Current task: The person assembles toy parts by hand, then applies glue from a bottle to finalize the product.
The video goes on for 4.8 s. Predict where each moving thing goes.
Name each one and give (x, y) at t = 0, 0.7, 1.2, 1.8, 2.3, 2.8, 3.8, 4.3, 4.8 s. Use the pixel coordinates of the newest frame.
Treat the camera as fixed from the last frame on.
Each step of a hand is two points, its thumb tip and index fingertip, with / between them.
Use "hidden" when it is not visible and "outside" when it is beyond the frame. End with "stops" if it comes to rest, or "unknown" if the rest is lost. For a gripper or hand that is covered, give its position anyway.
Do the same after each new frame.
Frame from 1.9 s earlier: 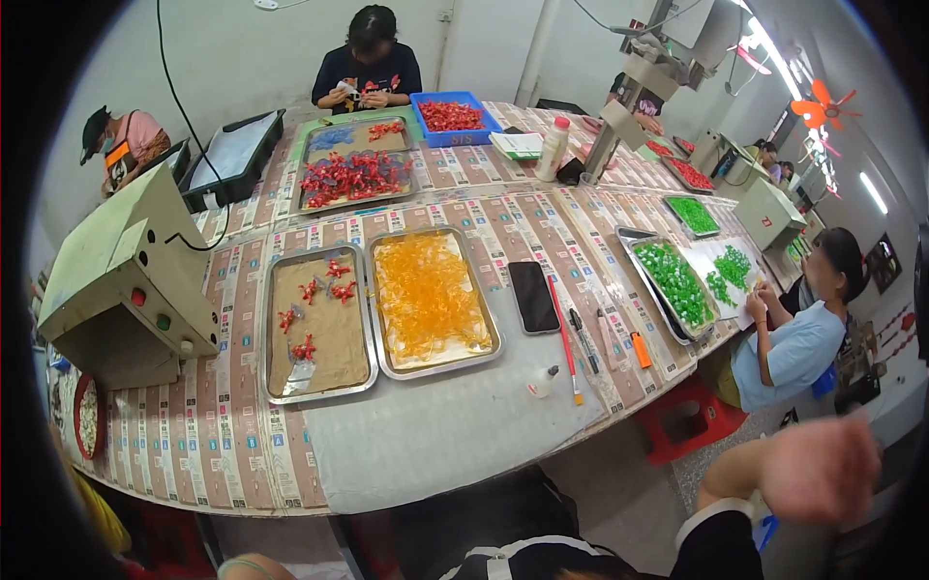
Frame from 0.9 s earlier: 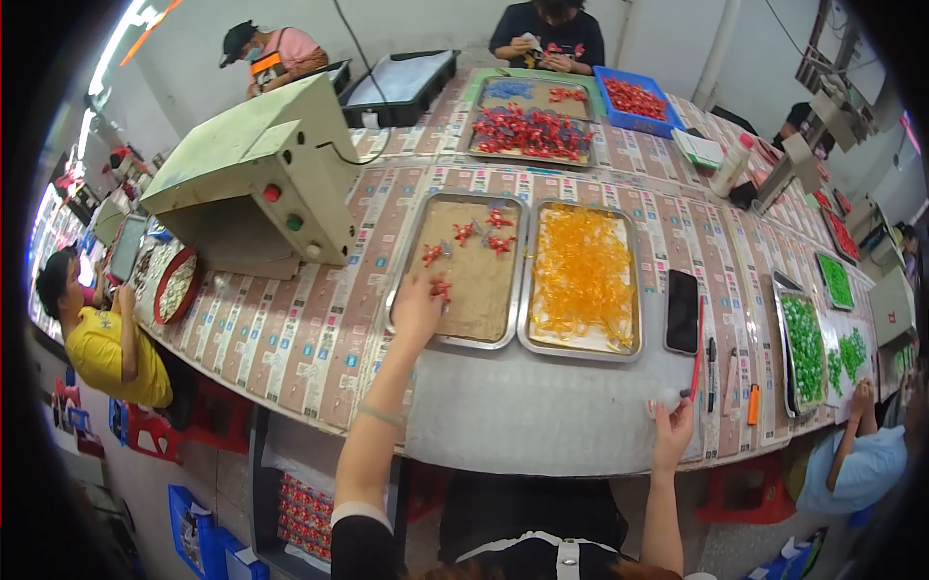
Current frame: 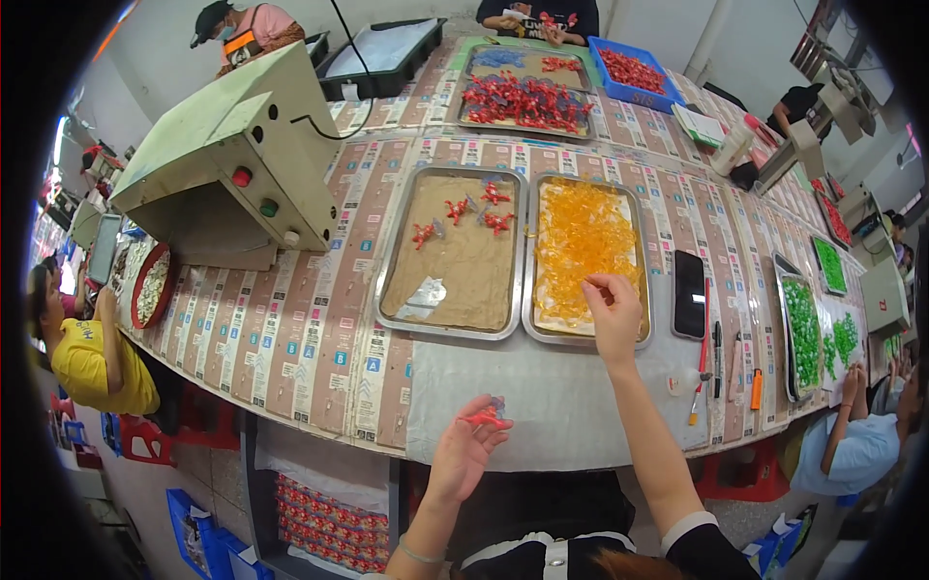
red toy figure with blue top: (489, 416) (541, 420) (549, 429) (559, 445) (557, 448) (559, 448) (552, 441) (551, 433) (552, 433)
translucent yellow plastic part: (598, 287) (597, 391) (583, 420) (559, 436) (553, 439) (555, 441) (548, 431) (549, 424) (551, 423)
left hand: (460, 419)/(483, 397) (538, 436)/(533, 386) (538, 427)/(542, 396) (547, 438)/(557, 413) (544, 439)/(553, 417) (547, 451)/(557, 425) (539, 429)/(549, 412) (538, 420)/(546, 405) (538, 415)/(552, 402)
right hand: (586, 286)/(589, 282) (619, 394)/(611, 389) (605, 426)/(593, 417) (577, 444)/(571, 439) (568, 448)/(567, 441) (567, 454)/(573, 448) (574, 441)/(570, 434) stops

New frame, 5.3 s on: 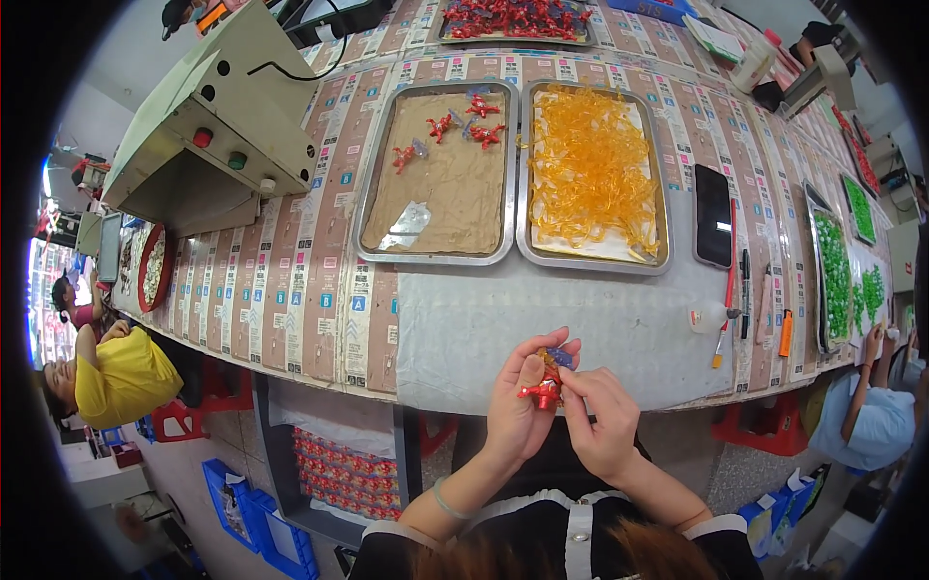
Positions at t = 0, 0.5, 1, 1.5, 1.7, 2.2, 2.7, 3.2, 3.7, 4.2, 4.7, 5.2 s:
red toy figure with blue top: (549, 380) (560, 376) (553, 394) (554, 380) (565, 374) (548, 368) (549, 370) (550, 369) (552, 366) (559, 375) (568, 384) (560, 392)
translucent yellow plastic part: (549, 365) (557, 366) (552, 381) (553, 369) (563, 363) (566, 372) (569, 363) (569, 363) (571, 361) (547, 356) (561, 372) (562, 384)
left hand: (531, 355)/(552, 339) (542, 354)/(566, 339) (536, 377)/(563, 355) (531, 357)/(557, 336) (536, 389)/(541, 324) (552, 375)/(558, 359) (546, 360)/(553, 363) (546, 354)/(555, 362) (554, 357)/(555, 358) (560, 392)/(564, 361) (552, 379)/(566, 336) (547, 384)/(561, 359)
right hand: (567, 392)/(568, 375) (565, 393)/(576, 365) (561, 403)/(573, 385) (561, 394)/(571, 371) (570, 393)/(582, 366) (584, 385)/(580, 366) (581, 370)/(580, 363) (579, 369)/(583, 364) (580, 367)/(583, 361) (583, 389)/(585, 363) (591, 395)/(597, 392) (599, 400)/(607, 390)

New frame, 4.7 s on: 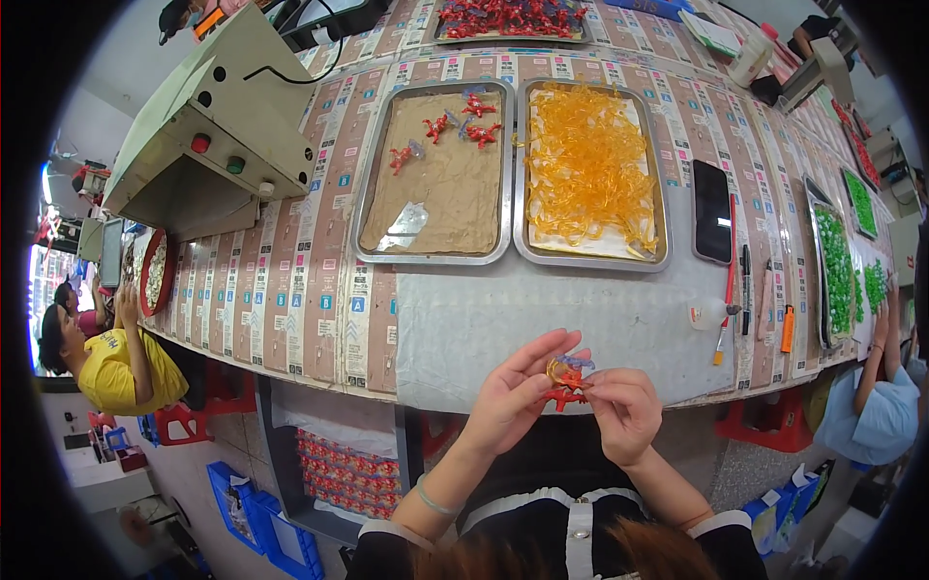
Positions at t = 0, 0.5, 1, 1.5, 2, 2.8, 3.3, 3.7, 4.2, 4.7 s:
red toy figure with blue top: (566, 383) (557, 391) (551, 377) (559, 385) (559, 385) (555, 389) (556, 391) (557, 391) (519, 378) (555, 389)
translucent yellow plastic part: (559, 371) (559, 383) (552, 370) (552, 377) (555, 378) (554, 380) (555, 383) (556, 383) (520, 370) (549, 378)
small white glue bottle: (705, 315) (705, 315) (724, 320) (651, 409) (637, 413) (625, 423) (625, 426) (626, 430) (672, 376) (649, 413)
left hand: (550, 378)/(564, 335) (546, 383)/(559, 357) (539, 369)/(548, 339) (545, 382)/(555, 345) (548, 388)/(555, 344) (541, 385)/(558, 351) (543, 387)/(560, 354) (546, 389)/(563, 355) (498, 370)/(516, 343) (537, 384)/(557, 355)
right hand: (589, 393)/(595, 390) (598, 398)/(606, 388) (697, 328)/(722, 306) (630, 432)/(663, 389) (620, 438)/(654, 393) (598, 448)/(642, 410) (598, 450)/(642, 415) (598, 452)/(643, 417) (645, 400)/(673, 374) (627, 440)/(663, 397)

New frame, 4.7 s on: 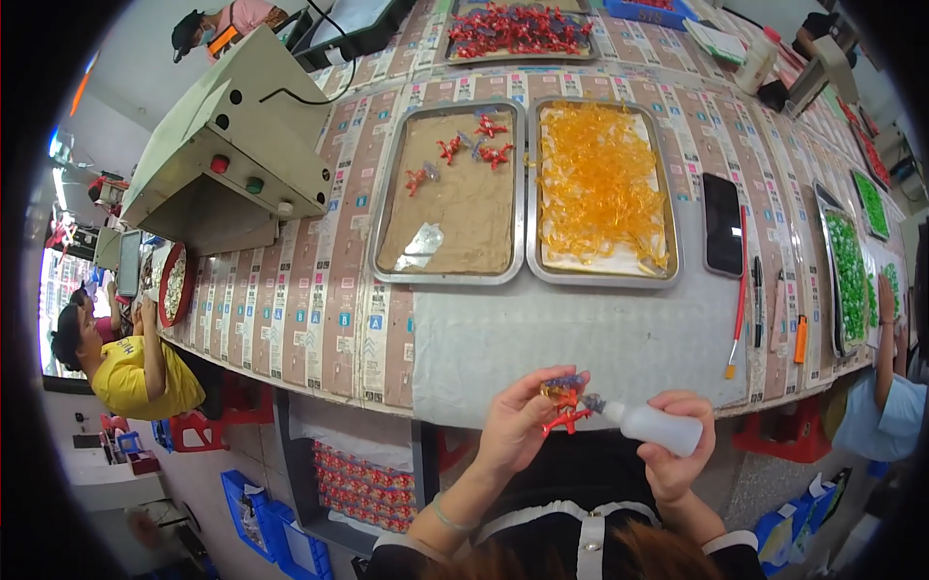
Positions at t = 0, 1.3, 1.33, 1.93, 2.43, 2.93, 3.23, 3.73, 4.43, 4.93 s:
red toy figure with blue top: (566, 403) (567, 408) (570, 407) (534, 326) stops
translucent yellow plastic part: (560, 393) (567, 399) (568, 396) (530, 335) stops
small white glue bottle: (655, 426) (631, 440) (641, 435) (626, 389) (701, 446) (685, 434) (675, 439) (668, 439) stops
orange lighter: (800, 339) (800, 339) (800, 339) (800, 339) (802, 338) (716, 438) hidden hidden hidden hidden
left hand: (548, 398)/(568, 370) (557, 399)/(576, 374) (558, 396)/(577, 372) (602, 412)/(609, 368) (702, 464)/(705, 450) (693, 444)/(679, 439) (685, 444)/(674, 443) stops
right hand: (634, 453)/(671, 411) (610, 466)/(657, 428) (615, 462)/(661, 425) (635, 408)/(641, 377) (799, 340)/(803, 333) (713, 433)/(708, 433) (697, 400)/(682, 411) (687, 398)/(680, 403) stops

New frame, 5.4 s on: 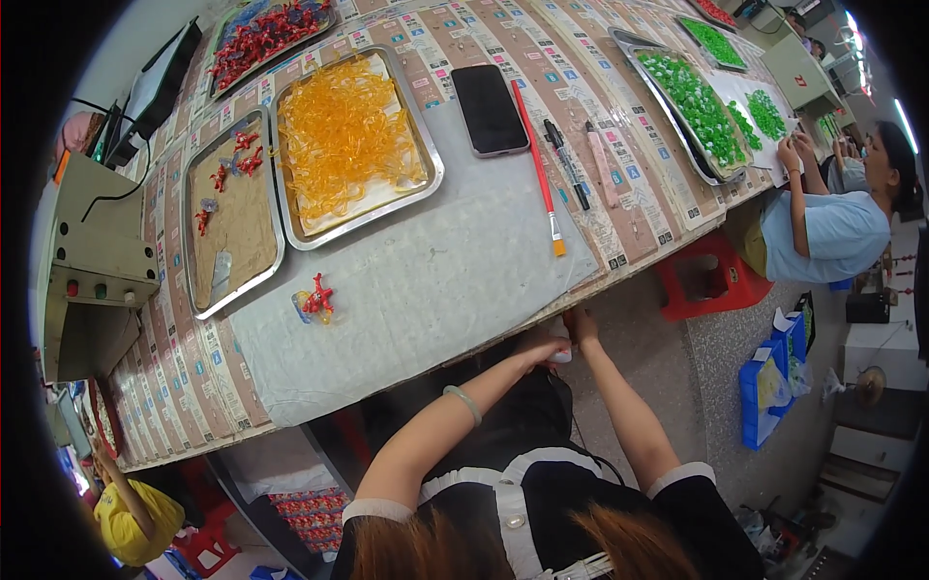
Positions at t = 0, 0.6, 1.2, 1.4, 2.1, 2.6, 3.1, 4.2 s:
red toy figure with blue top: (315, 299) (315, 299) (315, 299) (315, 299) (315, 299) (315, 299) (315, 299) (375, 330)
translucent yellow plastic part: (314, 309) (314, 309) (314, 309) (314, 309) (314, 309) (314, 309) hidden (373, 323)
small white glue bottle: (560, 348) (559, 347) (559, 347) (567, 343) (565, 341) (563, 346) (491, 276) (414, 326)
orange lighter: hidden hidden hidden hidden (661, 202) (645, 190) stops
left hand: (571, 343)/(563, 344) (572, 343)/(563, 345) (572, 340)/(565, 346) (579, 336)/(575, 344) (574, 347)/(573, 349) (570, 362)/(561, 341) (319, 322)/(300, 304) (371, 333)/(363, 304)
right hand: (573, 300)/(566, 313) (571, 300)/(564, 318) (570, 301)/(562, 317) (582, 301)/(573, 312) (662, 204)/(666, 191) (629, 299)/(615, 260) (494, 295)/(489, 258) (420, 346)/(407, 310)

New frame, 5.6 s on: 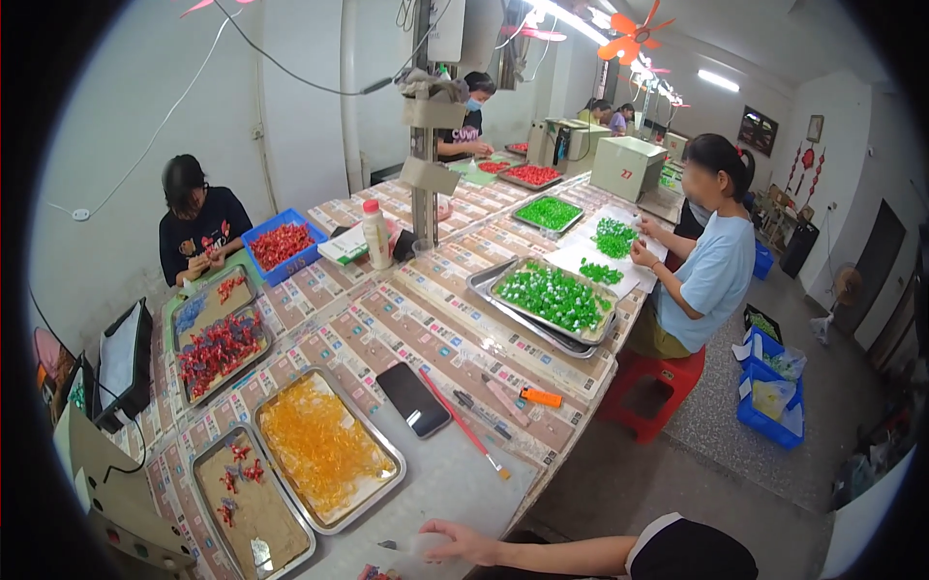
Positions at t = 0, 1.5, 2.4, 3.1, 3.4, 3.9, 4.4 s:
red toy figure with blue top: (377, 573) (399, 577) outside outside stops
small white glue bottle: (427, 547) (429, 547) (430, 565) (441, 537) (446, 542) (446, 551) (446, 554)
right hand: (428, 552)/(416, 537) (431, 549)/(428, 533) (432, 579)/(427, 554) (447, 534)/(445, 519) (452, 542)/(447, 525) (450, 556)/(447, 535) (449, 560)/(446, 538)

